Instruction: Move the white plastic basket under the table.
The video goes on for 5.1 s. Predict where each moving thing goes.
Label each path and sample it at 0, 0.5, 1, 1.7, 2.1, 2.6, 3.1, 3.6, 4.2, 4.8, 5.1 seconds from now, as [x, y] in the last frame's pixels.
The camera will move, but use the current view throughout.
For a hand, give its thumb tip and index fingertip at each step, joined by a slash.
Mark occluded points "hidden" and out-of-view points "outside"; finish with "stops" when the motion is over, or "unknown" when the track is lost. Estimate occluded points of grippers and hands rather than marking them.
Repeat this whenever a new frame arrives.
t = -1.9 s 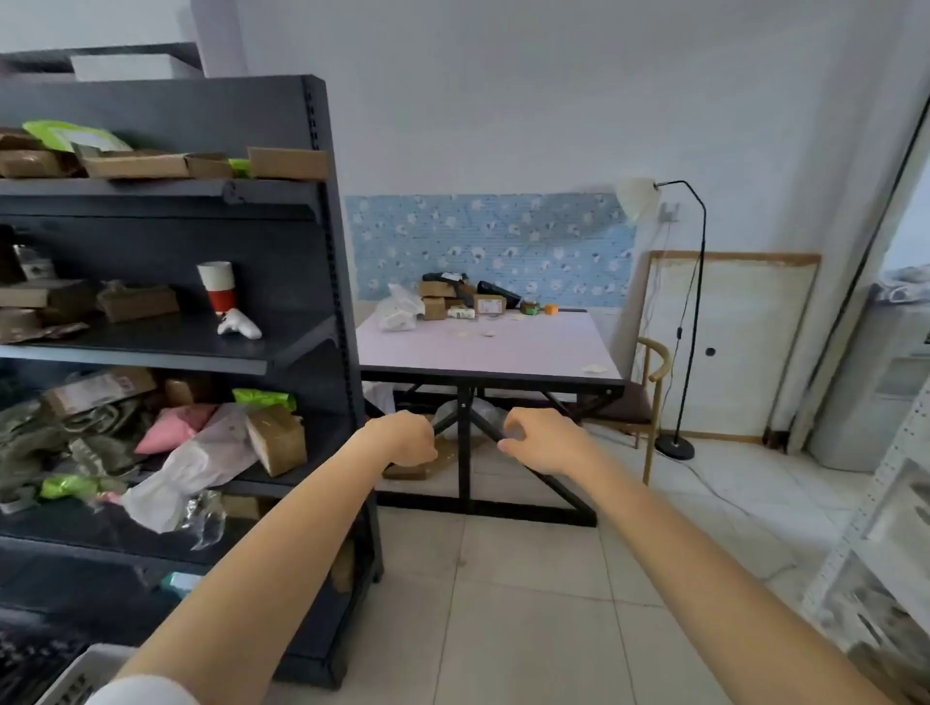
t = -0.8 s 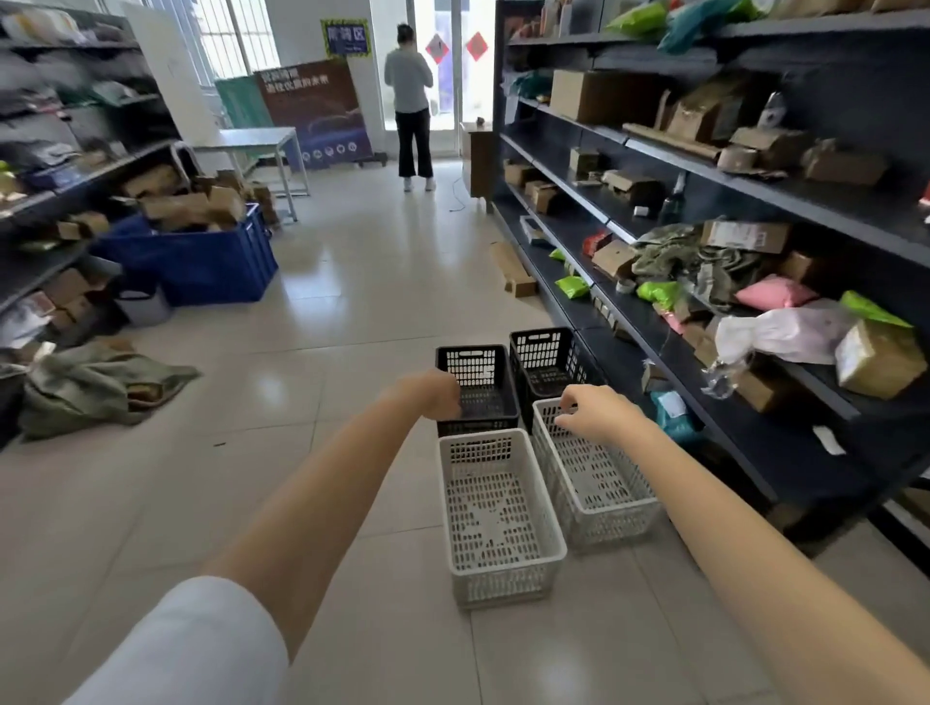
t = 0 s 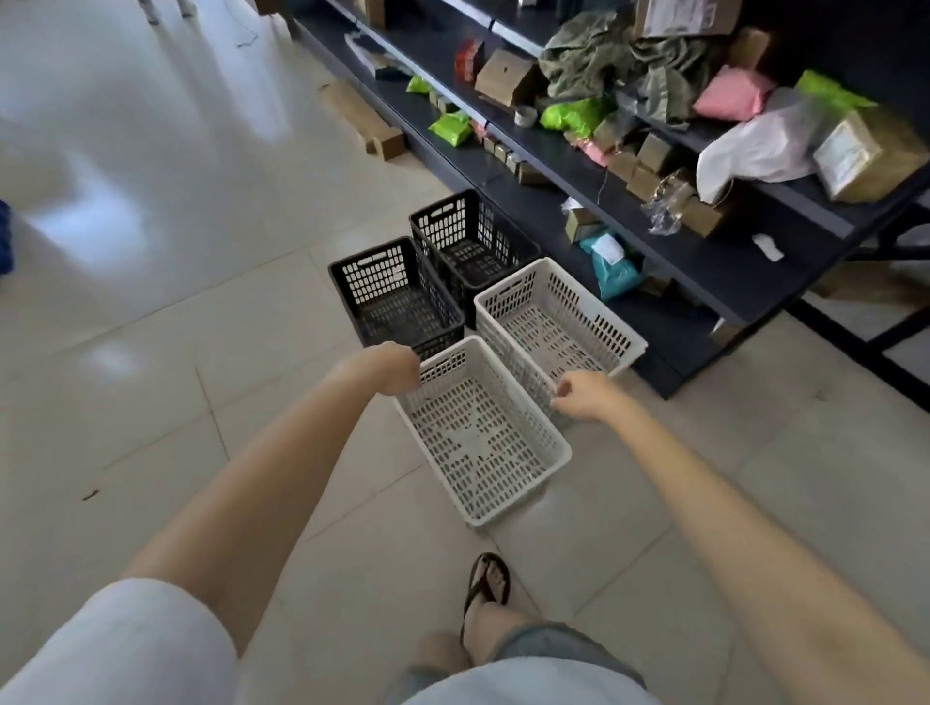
white plastic basket: [480, 429] [480, 429] [480, 429] [468, 437] [496, 438] [663, 464] [876, 497] outside [929, 433] [889, 435] [886, 437]
left hand: [413, 378]/[408, 382] [419, 335]/[420, 340] [424, 370]/[433, 363] [427, 362]/[437, 349] [449, 346]/[457, 328] [605, 332]/[599, 326] [816, 352]/[814, 352] [919, 349]/[903, 340] [910, 330]/[898, 320] [860, 353]/[856, 350] [867, 363]/[861, 353]
right hand: [551, 402]/[561, 406] [524, 416]/[526, 428] [498, 478]/[512, 482] [525, 496]/[534, 495] [586, 512]/[590, 506] [834, 574]/[851, 575] outside outside outside outside outside

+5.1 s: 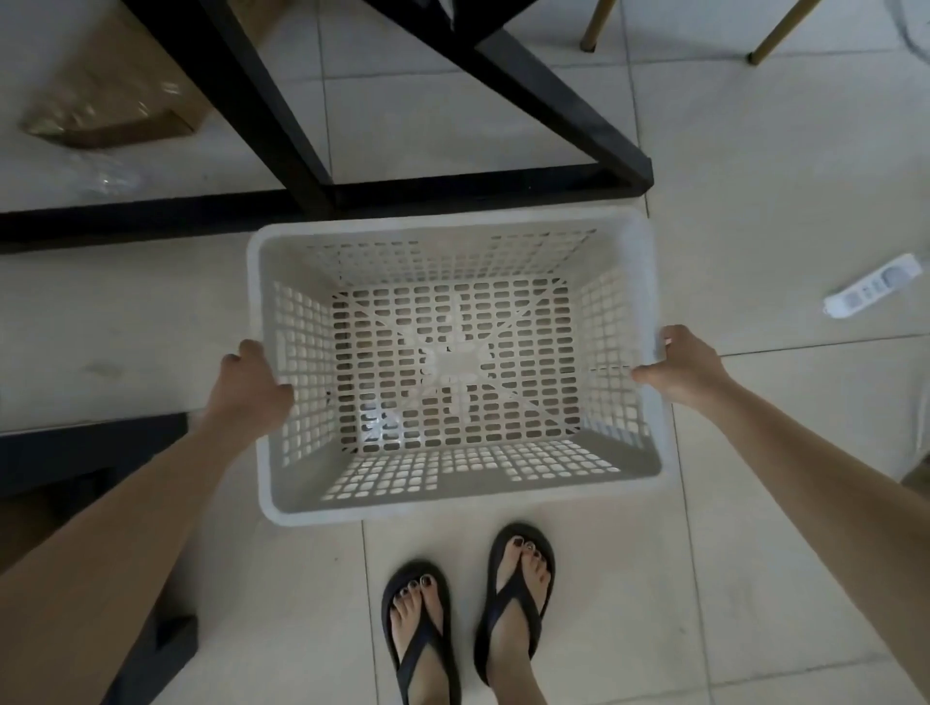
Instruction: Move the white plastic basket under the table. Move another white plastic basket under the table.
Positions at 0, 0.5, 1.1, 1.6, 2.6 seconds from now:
left hand: [276, 388]/[255, 359] [236, 411]/[247, 395] unknown
right hand: [632, 375]/[662, 340] [655, 385]/[637, 370] unknown

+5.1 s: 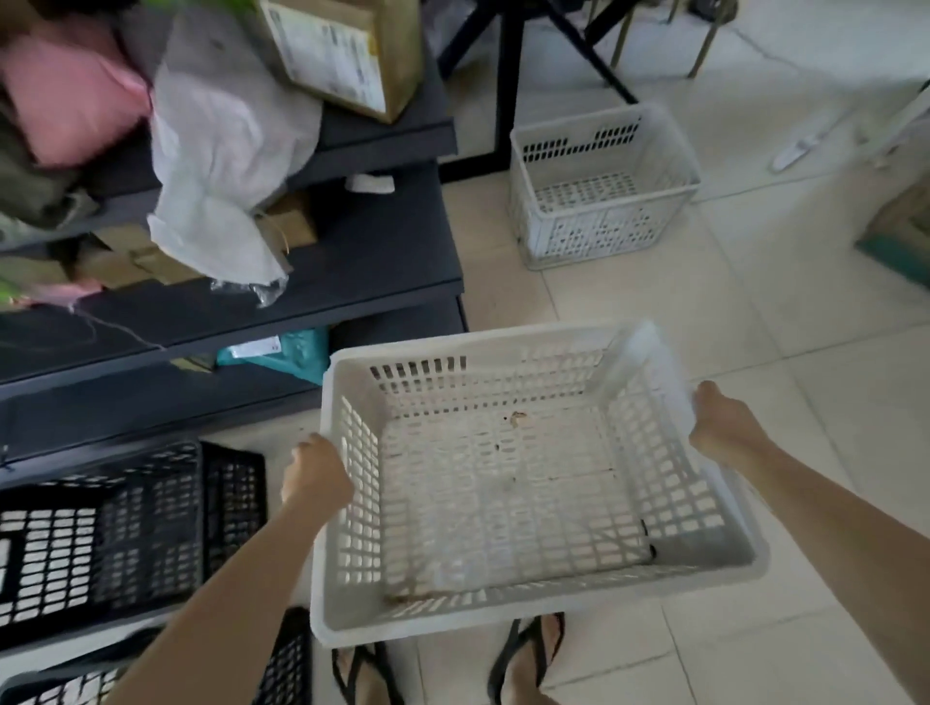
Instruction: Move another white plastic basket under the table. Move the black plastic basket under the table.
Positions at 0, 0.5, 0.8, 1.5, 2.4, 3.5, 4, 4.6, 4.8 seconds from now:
white plastic basket: [523, 483] [700, 340] [749, 224] [705, 66] [631, 63] [634, 50] stops
left hand: [331, 475]/[308, 444] [481, 327]/[453, 310] [540, 208]/[519, 212] [559, 73]/[556, 80] [531, 78]/[516, 80] [567, 35]/[554, 46] outside [815, 289]/[825, 353] outside
right hand: [714, 428]/[709, 402] [910, 279]/[908, 267] outside [854, 23]/[858, 25] [750, 32]/[747, 31] outside outside [757, 124]/[700, 148] [735, 378]/[662, 390]

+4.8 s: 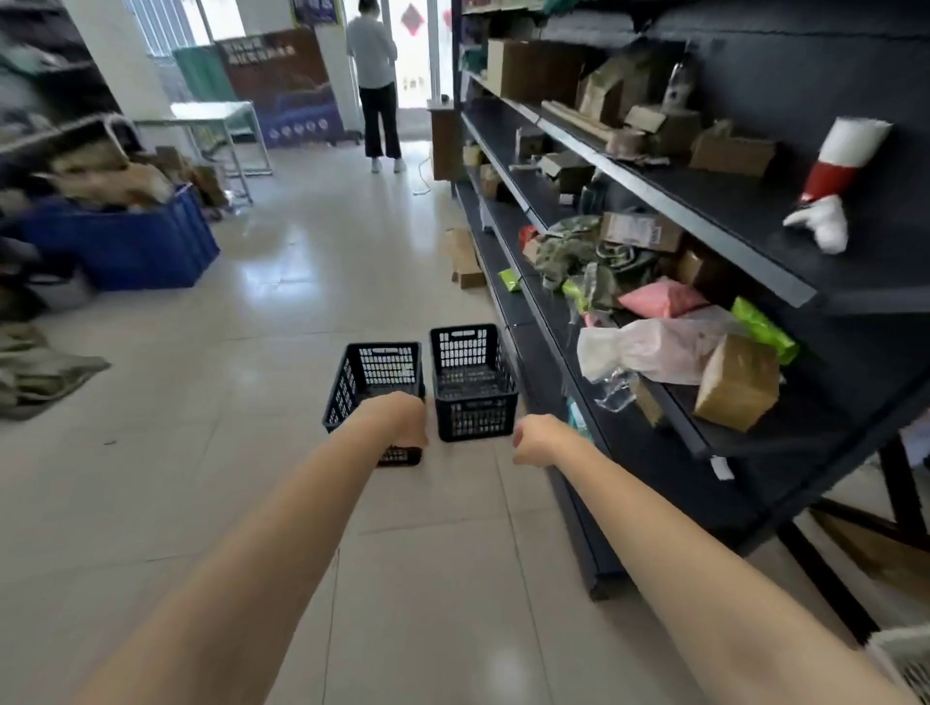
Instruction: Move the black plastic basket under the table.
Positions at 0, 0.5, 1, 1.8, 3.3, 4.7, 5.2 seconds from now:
black plastic basket: [375, 392] [375, 392] [375, 392] [383, 393] [433, 551] [525, 591] outside
left hand: [424, 437]/[405, 432] [290, 385]/[288, 386] [295, 369]/[295, 373] [343, 432]/[349, 420] [389, 499]/[393, 484] [484, 459]/[484, 451] [648, 529]/[639, 535]
right hand: [518, 457]/[517, 452] [379, 388]/[382, 389] [373, 371]/[377, 376] [391, 430]/[391, 416] [482, 579]/[500, 564] outside outside

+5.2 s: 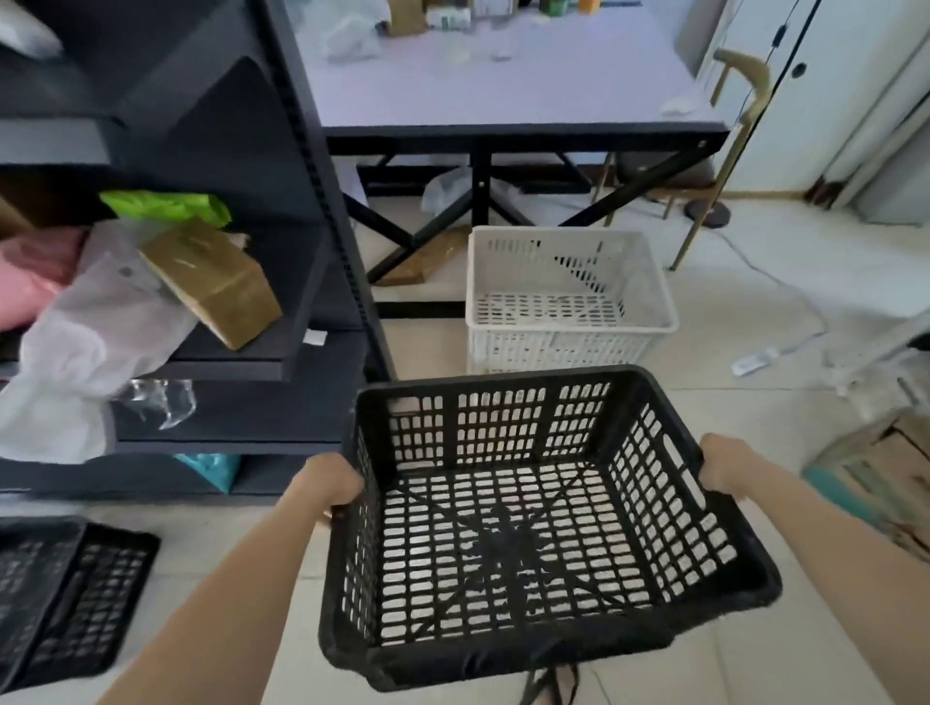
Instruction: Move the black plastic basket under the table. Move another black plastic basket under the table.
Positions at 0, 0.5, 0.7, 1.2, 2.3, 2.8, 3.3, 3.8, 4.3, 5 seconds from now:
black plastic basket: [530, 523] [608, 263] [592, 208] [592, 181] [602, 167] [597, 175] [598, 171] [635, 177] [635, 177] hidden
left hand: [348, 488]/[351, 504] [446, 225]/[440, 234] [459, 187]/[448, 203] [480, 166]/[463, 169] [482, 172]/[472, 175] [476, 182]/[457, 178] [477, 174]/[461, 180] [444, 224]/[433, 237] [176, 574]/[162, 595] outside
right hand: [705, 470]/[704, 464] [772, 249]/[773, 243] [742, 210]/[743, 206] [717, 184]/[725, 190] [728, 180]/[723, 176] [721, 191]/[715, 185] [717, 189]/[719, 194] [570, 176]/[559, 178] [279, 426]/[264, 420] outside

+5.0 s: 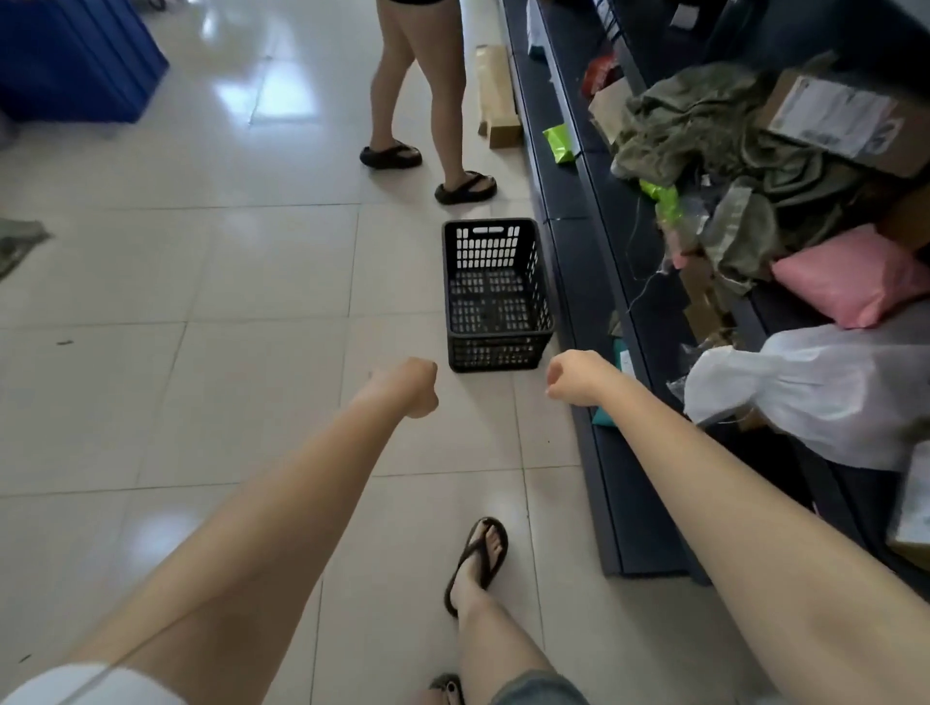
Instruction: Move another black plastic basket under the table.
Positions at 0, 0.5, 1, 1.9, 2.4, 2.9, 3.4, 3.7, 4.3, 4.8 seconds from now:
black plastic basket: [497, 295] [497, 295] [497, 286] [483, 377] [483, 446] [497, 545] [508, 606] [509, 605] [525, 658] outside
left hand: [423, 393]/[423, 381] [449, 323]/[451, 317] [470, 340]/[470, 335] [446, 457]/[459, 448] [437, 541]/[453, 529] outside/[486, 670] [467, 627]/[481, 594] [422, 570]/[437, 539] [467, 573]/[466, 561] [484, 634]/[487, 633]
right hand: [552, 389]/[548, 387] [540, 327]/[537, 323] [537, 348]/[534, 325] [525, 455]/[526, 445] [524, 561]/[530, 526] [555, 703]/[567, 657] outside outside outside outside

